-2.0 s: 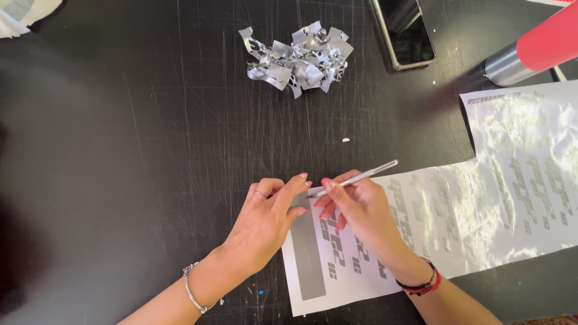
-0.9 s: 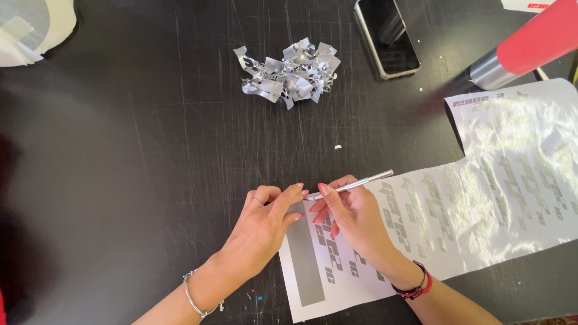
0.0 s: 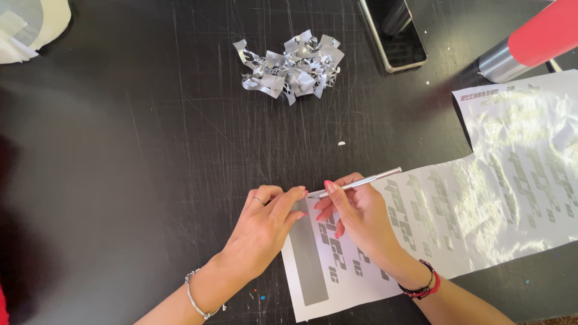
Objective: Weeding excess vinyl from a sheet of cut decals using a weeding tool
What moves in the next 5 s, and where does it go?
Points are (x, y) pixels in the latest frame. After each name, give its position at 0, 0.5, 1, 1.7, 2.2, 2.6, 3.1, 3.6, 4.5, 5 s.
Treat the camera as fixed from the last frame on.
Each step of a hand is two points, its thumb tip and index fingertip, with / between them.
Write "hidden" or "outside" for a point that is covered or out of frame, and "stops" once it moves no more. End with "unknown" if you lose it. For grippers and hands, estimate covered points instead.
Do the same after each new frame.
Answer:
silver craft knife: (356, 184) (355, 185) (353, 187) (355, 187) (350, 195) (351, 196) (360, 198) (352, 204) stops
left hand: (299, 211)/(302, 193) (298, 211)/(304, 199) (300, 216)/(299, 210) (276, 214)/(296, 221) (286, 217)/(293, 225) (288, 217)/(293, 227) (284, 220)/(294, 223) (292, 224)/(294, 226) stops
right hand: (326, 184)/(325, 199) (326, 188)/(327, 199) (324, 192)/(327, 206) (326, 193)/(327, 205) (319, 203)/(324, 212) (320, 205)/(324, 210) (328, 200)/(329, 207) (320, 209)/(326, 220) (318, 210)/(322, 219) (317, 211)/(320, 218)

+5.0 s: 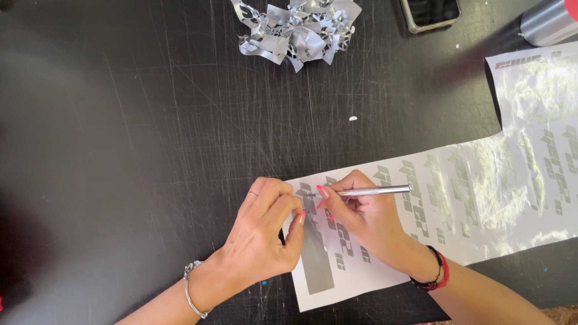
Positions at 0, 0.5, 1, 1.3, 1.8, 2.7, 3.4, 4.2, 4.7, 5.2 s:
silver craft knife: (361, 192) (369, 183) (362, 186) (365, 184) (372, 171) (354, 280) (372, 230) (370, 238) (372, 234) (375, 231)
left hand: (297, 212)/(297, 216) (299, 215)/(282, 235) (293, 206)/(279, 230) (303, 223)/(287, 242) (291, 205)/(273, 233) (307, 211)/(312, 208) (305, 209)/(318, 208) (300, 226)/(319, 224) (289, 215)/(316, 218) (292, 211)/(315, 220)
right hand: (323, 195)/(327, 202) (334, 186)/(344, 203) (327, 191)/(338, 206) (330, 189)/(340, 203) (340, 177)/(340, 190) (341, 268)/(338, 257) (349, 226)/(343, 225) (340, 231)/(340, 237) (343, 228)/(338, 232) (350, 228)/(342, 229)

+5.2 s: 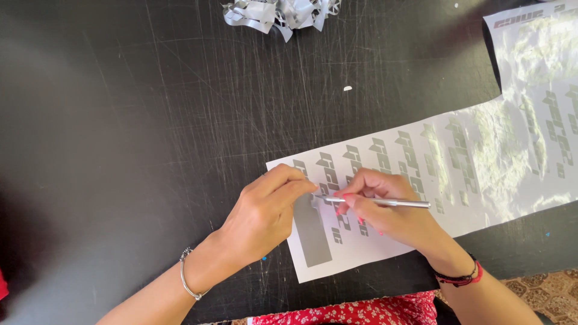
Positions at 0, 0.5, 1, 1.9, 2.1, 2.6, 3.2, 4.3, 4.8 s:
silver craft knife: (374, 201) (374, 227) (370, 229) (360, 230) (358, 233) (374, 218) (374, 181) (364, 180) (363, 177)
strip of excess silver vinyl: (312, 231) (310, 230) (310, 231) (310, 230) (310, 230) (312, 203) (315, 204) (305, 208) (313, 243)
left hand: (288, 185)/(312, 192) (289, 186)/(311, 195) (283, 188)/(311, 189) (287, 185)/(311, 185) (293, 189)/(312, 189) (332, 239)/(331, 228) (334, 225)/(334, 221) (326, 245)/(333, 246) (291, 225)/(293, 241)
right hand: (348, 200)/(341, 202) (348, 217)/(346, 218) (345, 218)/(342, 217) (337, 216)/(333, 212) (341, 214)/(335, 214) (344, 212)/(342, 216) (348, 189)/(340, 191) (338, 190)/(334, 190) (338, 188)/(334, 185)

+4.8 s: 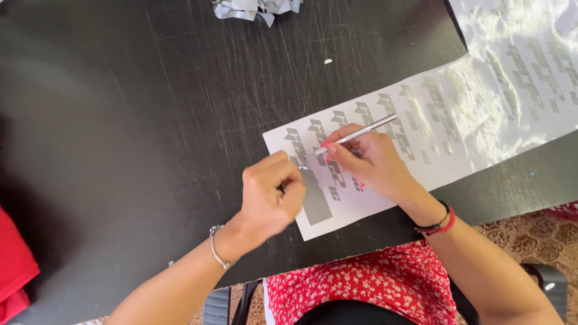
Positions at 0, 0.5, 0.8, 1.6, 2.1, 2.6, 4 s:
silver craft knife: (352, 136) (366, 131) (369, 135) (360, 159) (361, 157) (375, 156) (344, 162)
strip of excess silver vinyl: (313, 196) (314, 198) (313, 194) (309, 183) (311, 183) (312, 189) (302, 167)
left hand: (292, 183)/(294, 195) (297, 178)/(307, 187) (285, 159)/(298, 162) (290, 176)/(298, 181) (292, 179)/(300, 183) (296, 170)/(304, 178) (312, 186)/(315, 188)
right hand: (331, 149)/(328, 149) (345, 141)/(340, 144) (346, 142)/(342, 142) (338, 163)/(335, 165) (337, 163)/(331, 161) (349, 158)/(342, 153) (319, 164)/(324, 152)

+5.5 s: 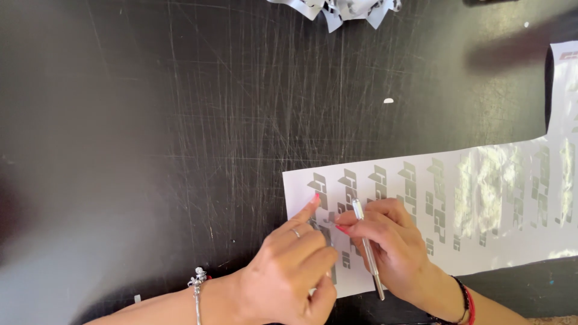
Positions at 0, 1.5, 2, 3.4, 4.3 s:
silver craft knife: (367, 244) (376, 217) (389, 212) (385, 199) (383, 200)
strip of excess silver vinyl: (327, 239) (326, 245) (328, 254) (322, 270) (309, 275)
left hand: (316, 267)/(322, 271) (312, 273)/(306, 284) (311, 269)/(303, 283) (290, 221)/(291, 244) (269, 273)/(271, 290)
right hand: (353, 225)/(353, 230) (339, 223)/(354, 216) (347, 217)/(378, 217) (326, 232)/(356, 210) (325, 232)/(356, 211)

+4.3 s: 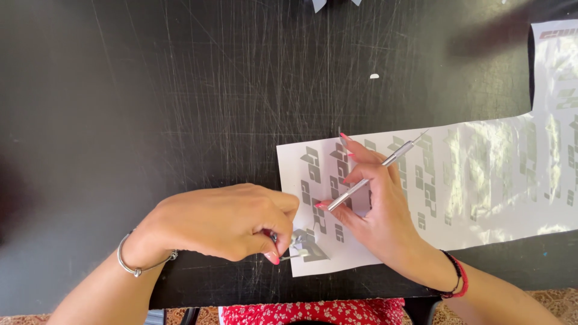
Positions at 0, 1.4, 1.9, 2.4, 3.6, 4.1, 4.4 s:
silver craft knife: (375, 172) (375, 175) (378, 175) (386, 180) outside outside outside
clump of silver vinyl scraps: (330, 3) hidden hidden outside outside outside outside
right hand: (320, 206)/(350, 184) (323, 208)/(351, 188) (326, 208)/(354, 192) (335, 206)/(364, 186) outside outside outside

